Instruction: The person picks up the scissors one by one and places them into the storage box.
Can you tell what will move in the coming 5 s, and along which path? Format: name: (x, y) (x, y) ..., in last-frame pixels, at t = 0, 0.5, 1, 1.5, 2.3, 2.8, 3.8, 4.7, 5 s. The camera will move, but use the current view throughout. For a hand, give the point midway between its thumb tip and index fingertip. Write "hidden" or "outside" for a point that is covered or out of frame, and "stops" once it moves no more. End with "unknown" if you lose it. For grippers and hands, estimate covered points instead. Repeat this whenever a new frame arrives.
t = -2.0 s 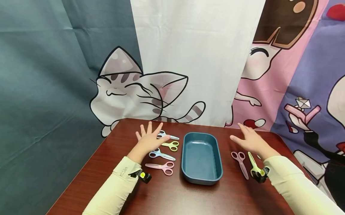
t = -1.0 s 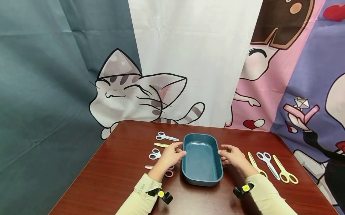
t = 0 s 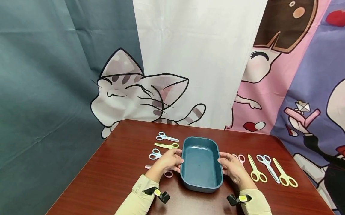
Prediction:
pink scissors: (241, 163) (241, 163) (241, 163) (241, 164) (240, 163) (237, 159) (226, 150) (209, 148) (205, 147)
right hand: (218, 157) (219, 157) (243, 158) (244, 170) (244, 170) (239, 165) (228, 154) (210, 151) (206, 150)

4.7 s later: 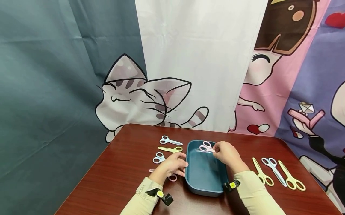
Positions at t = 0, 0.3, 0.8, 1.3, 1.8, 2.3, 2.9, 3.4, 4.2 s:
pink scissors: (212, 150) (208, 149) (204, 151) (203, 154) (203, 154) (203, 155) stops
right hand: (214, 154) (210, 153) (205, 153) (204, 156) (205, 157) stops

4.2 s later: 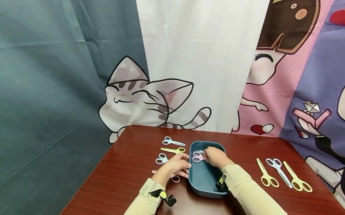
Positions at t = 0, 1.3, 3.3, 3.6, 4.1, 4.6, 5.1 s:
yellow-green scissors: hidden hidden hidden (262, 171) (261, 170) (255, 163) (245, 157)
right hand: (206, 159) (209, 149) unknown

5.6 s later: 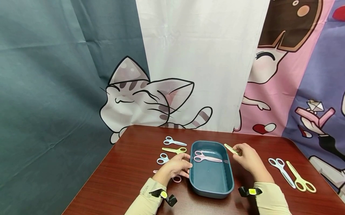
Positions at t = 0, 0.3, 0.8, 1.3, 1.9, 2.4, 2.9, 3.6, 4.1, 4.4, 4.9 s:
yellow-green scissors: (237, 153) (228, 153) (221, 153) (213, 155) (211, 160) (209, 163) stops
right hand: (234, 155) (227, 153) (218, 154) (211, 156) (208, 161) (206, 163) (205, 166) stops

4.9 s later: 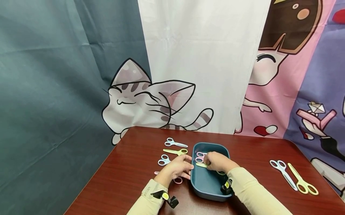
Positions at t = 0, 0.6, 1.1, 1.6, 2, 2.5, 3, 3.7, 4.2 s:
right hand: (206, 168) (212, 152) (222, 150) (214, 162) (213, 161) (213, 161) (215, 166) (214, 166) (231, 144)

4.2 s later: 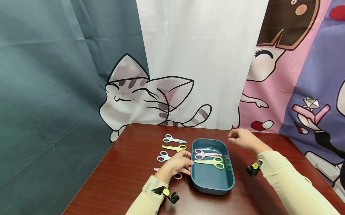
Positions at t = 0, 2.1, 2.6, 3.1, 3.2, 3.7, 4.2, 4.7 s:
light blue scissors: hidden hidden hidden hidden (267, 156) (250, 153) (241, 152) (240, 152)

